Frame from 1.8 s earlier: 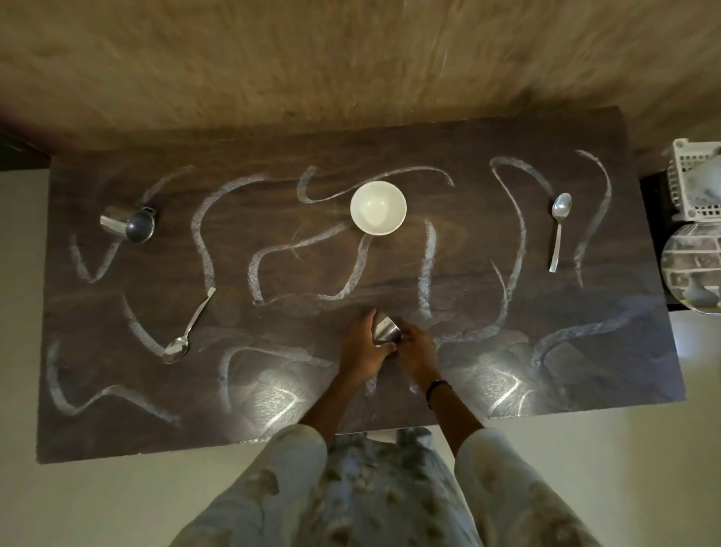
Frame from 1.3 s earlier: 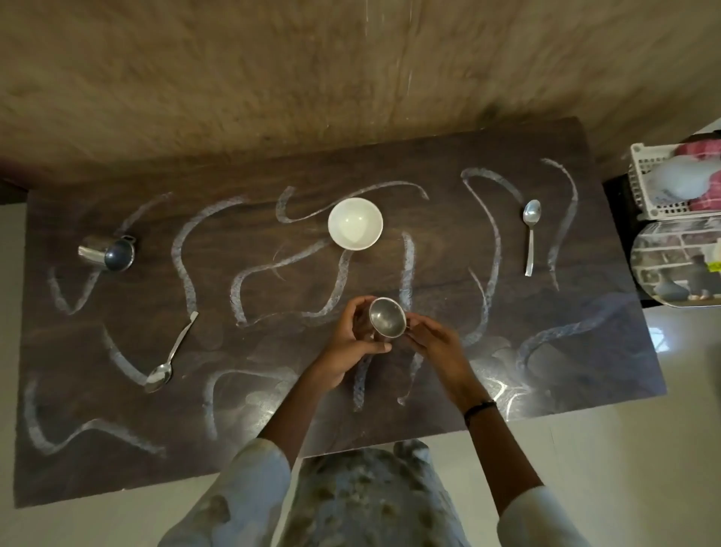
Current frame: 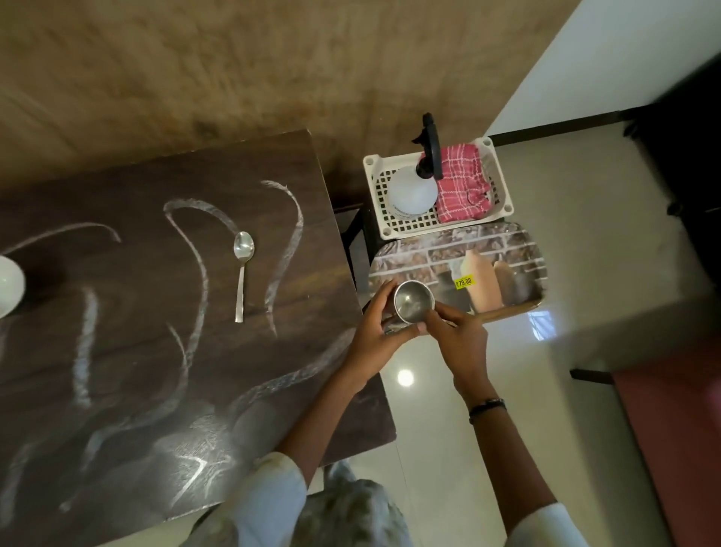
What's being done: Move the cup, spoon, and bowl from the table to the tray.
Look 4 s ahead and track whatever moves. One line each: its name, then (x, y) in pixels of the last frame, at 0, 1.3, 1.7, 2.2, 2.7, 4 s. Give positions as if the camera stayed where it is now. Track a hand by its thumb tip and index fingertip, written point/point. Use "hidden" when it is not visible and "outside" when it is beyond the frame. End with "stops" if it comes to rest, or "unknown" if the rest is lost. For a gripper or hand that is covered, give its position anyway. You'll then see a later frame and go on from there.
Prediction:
small steel cup: (412, 302) (412, 257) (412, 255) (415, 255) (414, 256) hidden
left hand: (424, 326)/(402, 280) (405, 270)/(397, 250) (407, 266)/(398, 247) (407, 264)/(402, 252) (407, 264)/(403, 254) outside
right hand: (425, 309)/(419, 306) (427, 262)/(422, 264) (428, 254)/(422, 252) (433, 251)/(429, 248) (434, 252)/(429, 249) outside

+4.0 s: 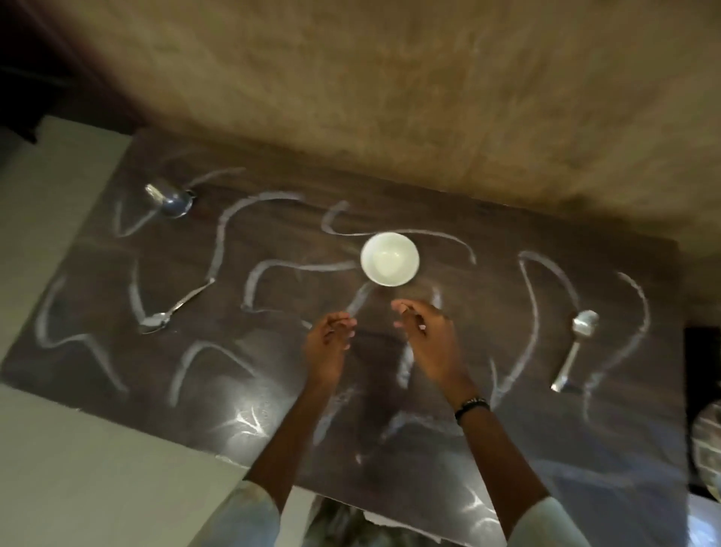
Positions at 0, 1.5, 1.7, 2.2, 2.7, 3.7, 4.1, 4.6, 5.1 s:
small steel cup: (169, 199) (281, 205) (349, 223) (645, 355) outside outside outside stops
left hand: (347, 324)/(348, 318) (294, 203)/(292, 212) (354, 216)/(349, 224) (614, 338)/(599, 340) outside outside outside (581, 360)/(560, 332) (572, 347)/(558, 332)
right hand: (405, 308)/(392, 304) (320, 217)/(313, 206) (381, 233)/(374, 226) (651, 365)/(652, 361) outside outside outside (605, 347)/(607, 341) (579, 328)/(577, 330)

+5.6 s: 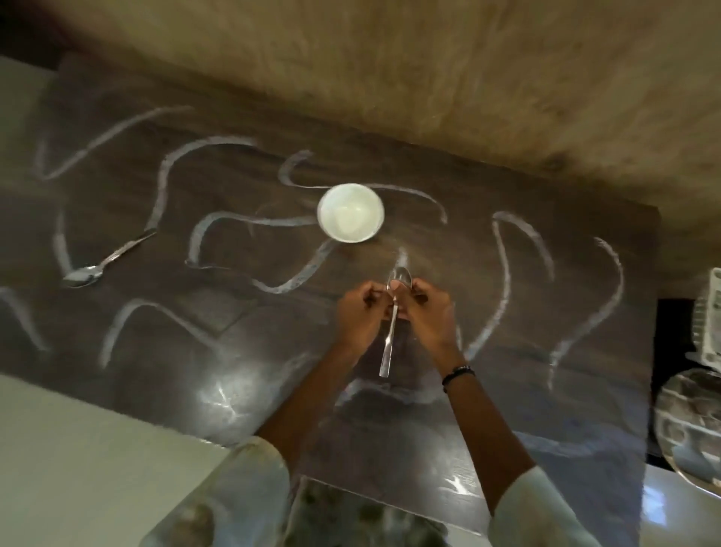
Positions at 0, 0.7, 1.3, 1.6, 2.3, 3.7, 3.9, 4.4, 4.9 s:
steel spoon: (393, 319) (153, 285) (174, 261) (229, 283) (468, 354) outside outside outside outside
steel spoon: (109, 259) (115, 259) (187, 271) (234, 281) (470, 357) outside outside outside outside
left hand: (393, 291)/(393, 297) (55, 273)/(87, 291) (145, 237)/(152, 241) (203, 231)/(197, 246) (452, 296)/(458, 298) (703, 442)/(703, 420) (692, 438)/(694, 418) (699, 441)/(699, 414) (590, 352)/(597, 335)
right hand: (393, 285)/(393, 294) (139, 252)/(141, 263) (147, 230)/(146, 238) (206, 250)/(205, 258) (458, 312)/(446, 300) outside outside outside (648, 356)/(642, 339)

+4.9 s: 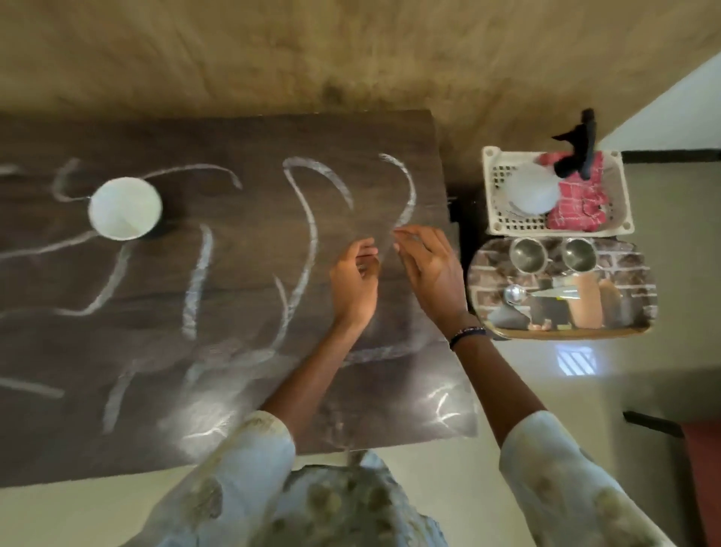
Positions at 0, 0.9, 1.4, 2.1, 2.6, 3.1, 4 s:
white bowl: (125, 209) (133, 208) (168, 211) (495, 269) (649, 297) (632, 296) (634, 283)
left hand: (369, 259)/(372, 242) (90, 223)/(88, 207) (120, 214)/(123, 201) (467, 270)/(462, 252) (626, 309)/(624, 278) (624, 321)/(621, 300) (626, 311)/(611, 280)
right hand: (402, 245)/(398, 233) (153, 210)/(166, 206) (195, 217)/(196, 201) (530, 285)/(525, 265) (675, 321)/(661, 315) (652, 315)/(645, 308) (682, 299)/(680, 295)

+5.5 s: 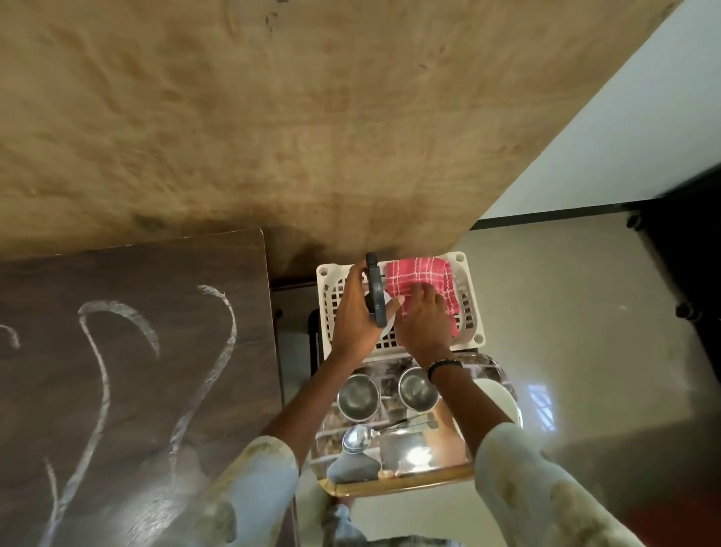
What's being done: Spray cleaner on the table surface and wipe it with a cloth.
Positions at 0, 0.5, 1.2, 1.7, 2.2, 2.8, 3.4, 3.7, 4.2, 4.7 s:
white spray bottle with black nozzle: (375, 307) (372, 307) (175, 494) outside outside outside outside outside outside outside
red checked cloth: (424, 288) (422, 287) (265, 432) outside outside hidden outside outside outside outside
left hand: (408, 297)/(374, 263) (385, 300)/(369, 275) (172, 497)/(179, 445) outside unknown
right hand: (403, 305)/(415, 287) (406, 299)/(419, 285) (266, 437)/(258, 413) outside unknown

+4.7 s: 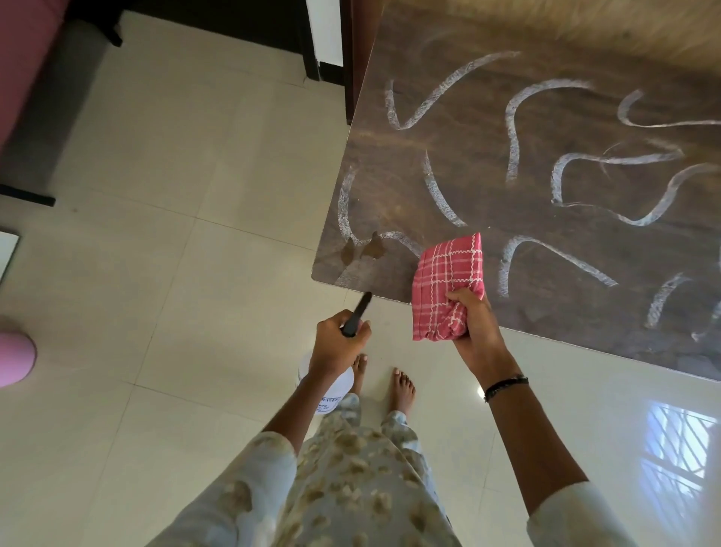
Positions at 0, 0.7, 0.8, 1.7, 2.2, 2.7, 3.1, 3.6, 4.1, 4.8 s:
white spray bottle with black nozzle: (331, 365) (316, 365) (312, 363) (288, 329) (297, 322) (304, 312) (320, 310) (318, 300) (305, 299) (306, 276)
red checked cloth: (448, 286) (440, 277) (436, 272) (377, 281) (364, 285) (354, 258) (421, 270) (420, 268) (418, 236) (405, 200)
left hand: (364, 325)/(356, 338) (339, 311)/(331, 329) (333, 309)/(327, 327) (303, 277)/(300, 293) (317, 271)/(314, 284) (329, 264)/(322, 278) (362, 260)/(353, 274) (351, 244)/(342, 265) (337, 244)/(329, 261) (338, 220)/(333, 236)
right hand: (445, 295)/(453, 273) (437, 286)/(445, 264) (434, 279)/(439, 257) (362, 309)/(355, 278) (352, 315)/(340, 285) (333, 286)/(330, 261) (403, 292)/(402, 263) (400, 286)/(401, 264) (400, 258)/(400, 228) (390, 225)/(386, 193)

